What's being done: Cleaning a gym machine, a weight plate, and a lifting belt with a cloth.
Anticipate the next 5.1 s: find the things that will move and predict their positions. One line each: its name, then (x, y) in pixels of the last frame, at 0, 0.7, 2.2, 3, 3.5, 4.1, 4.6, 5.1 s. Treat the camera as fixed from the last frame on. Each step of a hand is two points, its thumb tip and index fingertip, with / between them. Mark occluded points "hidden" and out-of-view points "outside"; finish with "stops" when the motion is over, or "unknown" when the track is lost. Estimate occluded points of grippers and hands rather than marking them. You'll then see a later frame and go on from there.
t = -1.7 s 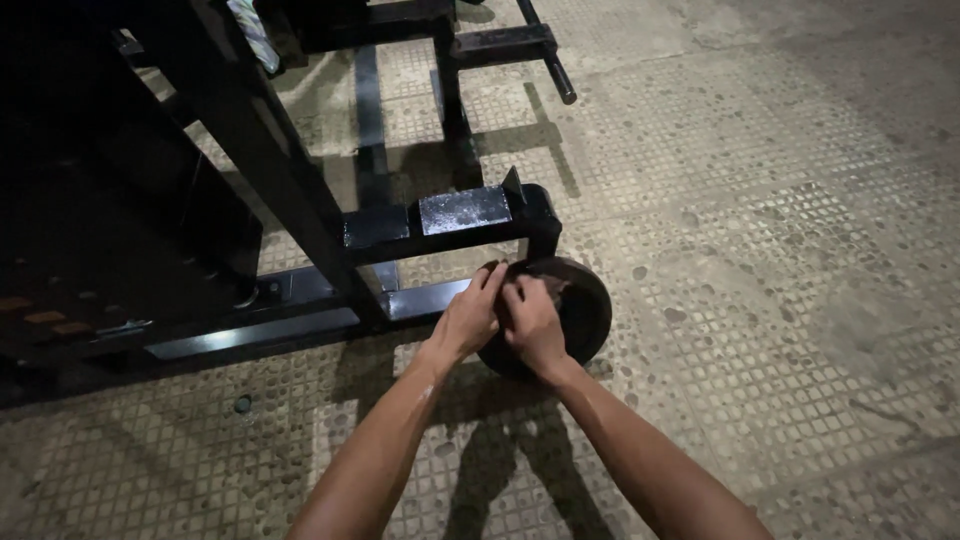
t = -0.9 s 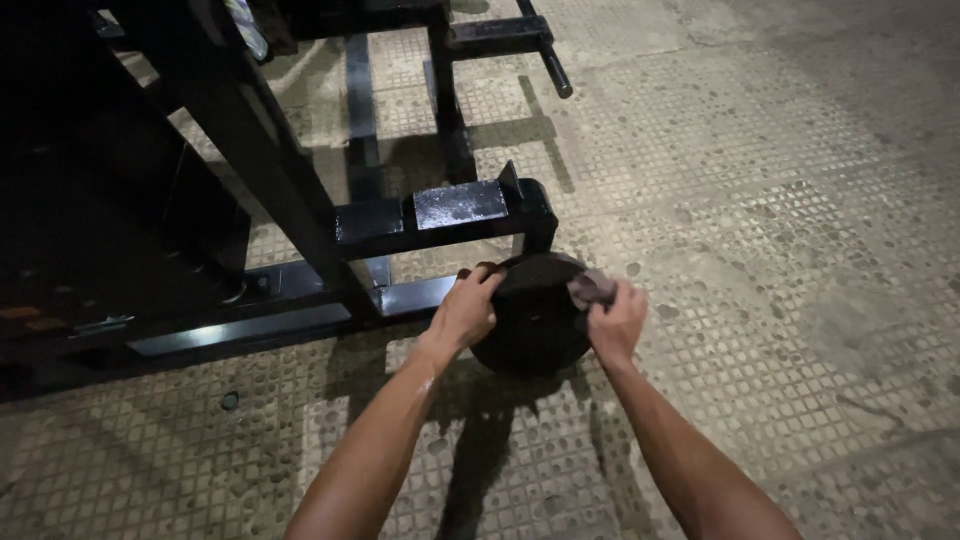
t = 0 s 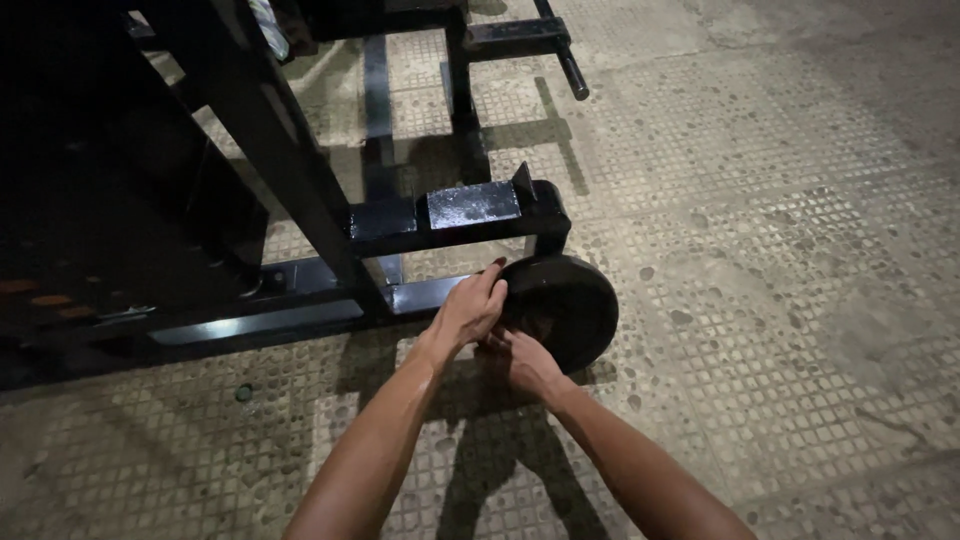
brown cleaning cloth: (499, 343) (589, 286) (536, 290) (580, 277) (525, 309) (514, 289) (448, 317) (223, 382)
left hand: (501, 282)/(502, 261) (517, 301)/(515, 283) (507, 281)/(503, 283) (510, 293)/(506, 286) (522, 299)/(506, 279) (528, 285)/(518, 273) (436, 297)/(427, 279) (202, 370)/(186, 348)
right hand: (491, 367)/(479, 352) (600, 297)/(611, 272) (540, 294)/(547, 267) (589, 287)/(611, 264) (528, 321)/(527, 291) (520, 292)/(525, 286) (444, 321)/(453, 288) (223, 376)/(191, 339)

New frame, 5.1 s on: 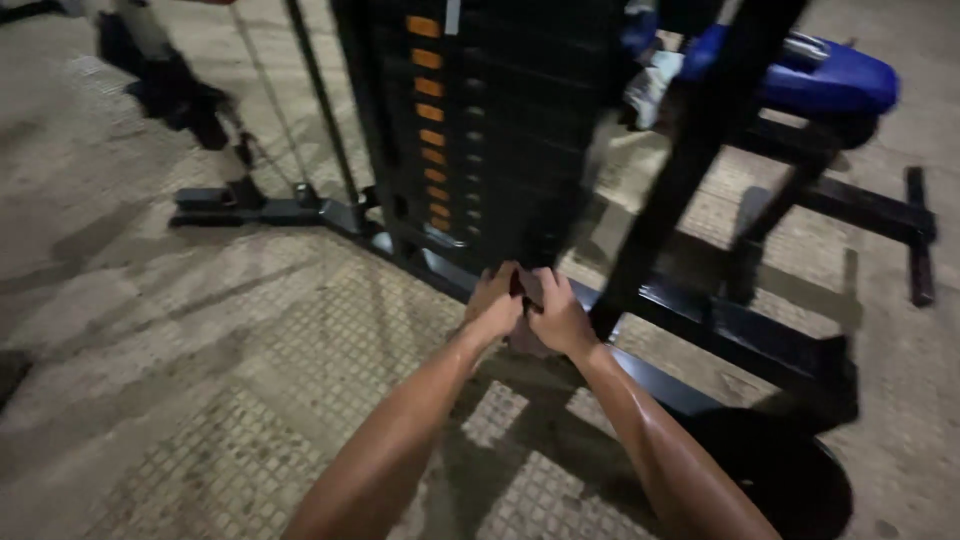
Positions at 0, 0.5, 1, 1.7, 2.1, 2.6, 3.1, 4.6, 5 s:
brown cleaning cloth: (526, 307) (356, 254) (238, 226) (70, 301) (62, 299) (22, 327) (0, 345) outside (13, 382)
left hand: (522, 290)/(519, 268) (349, 249)/(345, 226) (232, 224)/(216, 198) (53, 301)/(24, 284) (37, 304)/(2, 287) (8, 341)/outside outside (6, 387)/outside (37, 387)/outside
right hand: (530, 303)/(535, 266) (367, 258)/(359, 221) (249, 226)/(233, 203) (81, 293)/(46, 273) (74, 289)/(24, 271) (31, 318)/outside (6, 337)/outside (1, 376)/outside (34, 374)/(28, 365)

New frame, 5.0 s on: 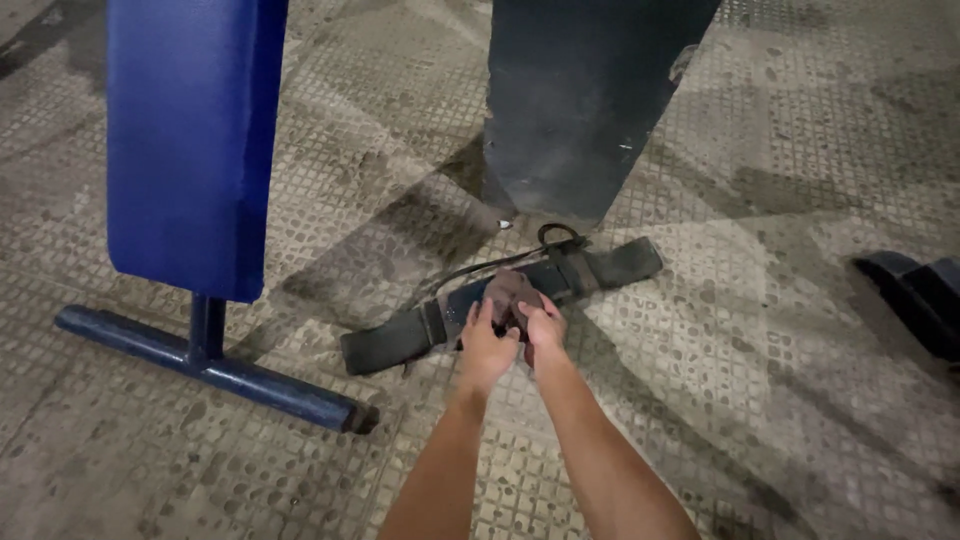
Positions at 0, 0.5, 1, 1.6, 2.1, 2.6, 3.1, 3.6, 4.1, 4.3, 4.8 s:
brown cleaning cloth: (510, 299) (558, 315) (634, 350) (704, 409) (697, 469) (700, 489) (752, 502) (802, 490) (780, 490) (788, 508) (776, 477)
black lifting belt with strap: (502, 297) (560, 316) (639, 347) (717, 403) (706, 454) (704, 463) (737, 484) (737, 484) (736, 478) (740, 485) (753, 495)
left hand: (515, 331)/(486, 299) (549, 341)/(526, 304) (621, 363)/(606, 319) (699, 409)/(695, 368) (692, 463)/(694, 419) (697, 485)/(703, 439) (762, 504)/(777, 470) (790, 487)/(794, 430) (700, 515)/(728, 475) (687, 532)/(713, 472) (694, 518)/(724, 460)
right hand: (522, 303)/(526, 287) (573, 319)/(581, 305) (649, 354)/(656, 341) (722, 413)/(729, 406) (718, 463)/(715, 466) (706, 472)/(698, 467) (761, 478)/(757, 472) (829, 472)/(821, 434) (714, 496)/(738, 448) (744, 521)/(775, 486) (757, 522)/(755, 484)

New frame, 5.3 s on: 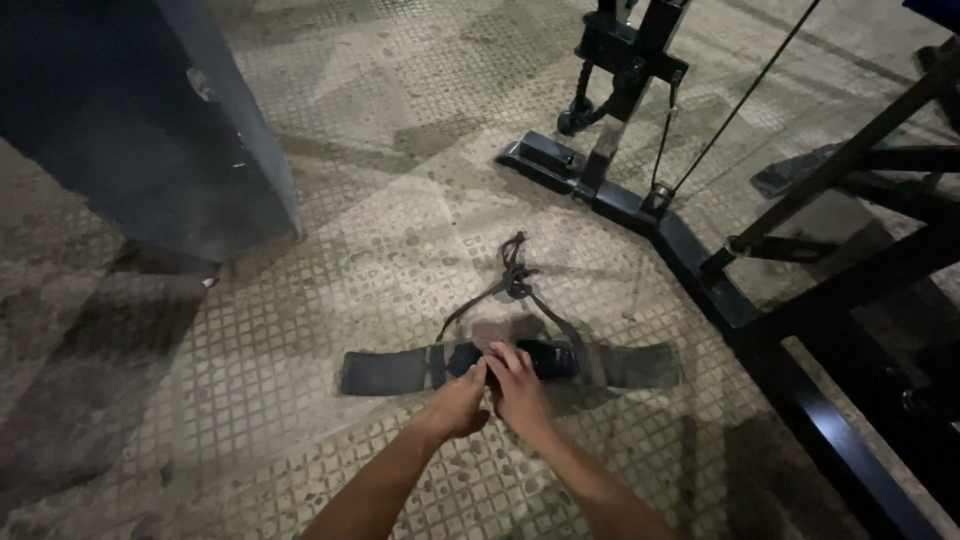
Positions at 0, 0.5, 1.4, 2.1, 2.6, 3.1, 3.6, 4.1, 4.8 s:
brown cleaning cloth: (497, 339) (598, 347) (487, 350) (459, 349) (429, 357) (420, 353) (434, 359) (398, 351) (440, 363)
left hand: (486, 416)/(484, 360) (487, 419)/(489, 360) (509, 392)/(498, 343) (466, 397)/(469, 359) (429, 398)/(433, 362) (418, 398)/(428, 358) (433, 401)/(443, 362) (404, 375)/(382, 350) (442, 405)/(454, 367)
right hand: (502, 376)/(490, 355) (586, 367)/(590, 343) (506, 383)/(511, 349) (477, 406)/(478, 351) (483, 392)/(479, 347) (486, 395)/(480, 353) (485, 389)/(479, 347) (499, 393)/(487, 350) (503, 399)/(496, 352)

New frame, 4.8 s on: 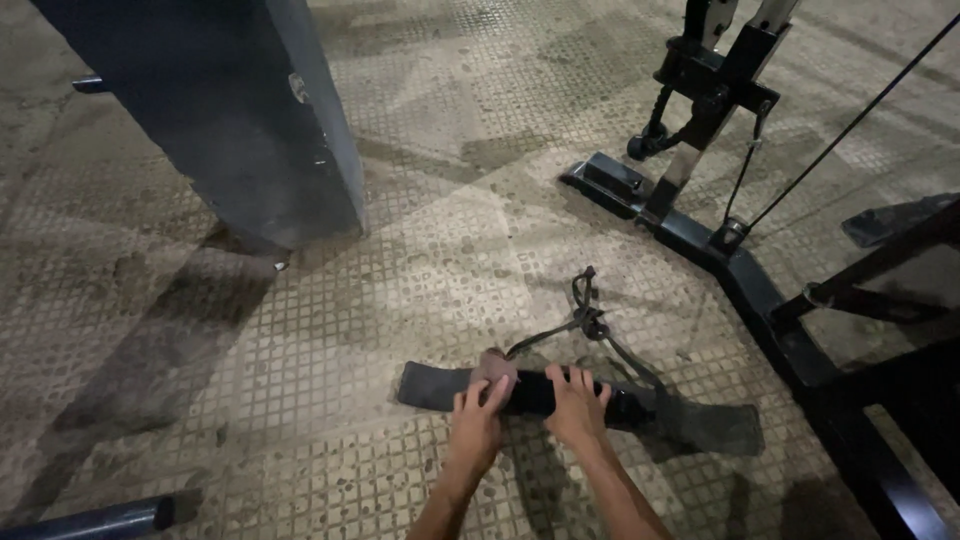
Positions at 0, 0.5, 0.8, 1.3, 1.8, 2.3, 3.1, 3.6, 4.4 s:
brown cleaning cloth: (494, 374) (453, 381) (492, 373) (434, 374) (469, 372) (476, 362) (601, 374) (562, 375) (612, 379)
black lifting belt with strap: (574, 399) (572, 399) (573, 397) (575, 397) (578, 397) (574, 395) (563, 396) (507, 402) (509, 402)
left hand: (490, 415)/(507, 380) (463, 416)/(460, 379) (487, 415)/(502, 383) (433, 400)/(428, 370) (461, 393)/(466, 372) (493, 389)/(487, 363) (567, 423)/(583, 381) (501, 418)/(527, 383) (538, 427)/(551, 390)
right hand: (551, 420)/(550, 372) (550, 414)/(547, 370) (548, 420)/(549, 370) (546, 414)/(549, 372) (546, 417)/(549, 373) (537, 419)/(546, 367) (582, 415)/(594, 374) (566, 409)/(555, 370) (613, 410)/(606, 370)

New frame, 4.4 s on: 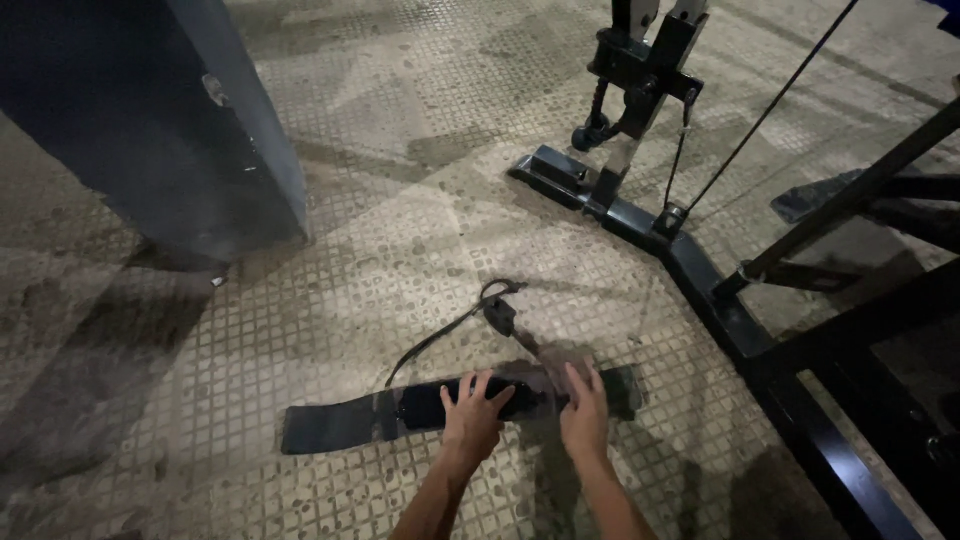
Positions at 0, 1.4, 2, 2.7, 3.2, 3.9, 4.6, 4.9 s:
brown cleaning cloth: (569, 369) (607, 367) (581, 372) (566, 375) (597, 372) (598, 375) (616, 371) (553, 364)
right hand: (572, 400)/(562, 361) (608, 401)/(606, 376) (579, 409)/(575, 382) (563, 401)/(561, 374) (594, 402)/(595, 380) (591, 399)/(600, 379) (611, 406)/(618, 381) (539, 400)/(532, 378)

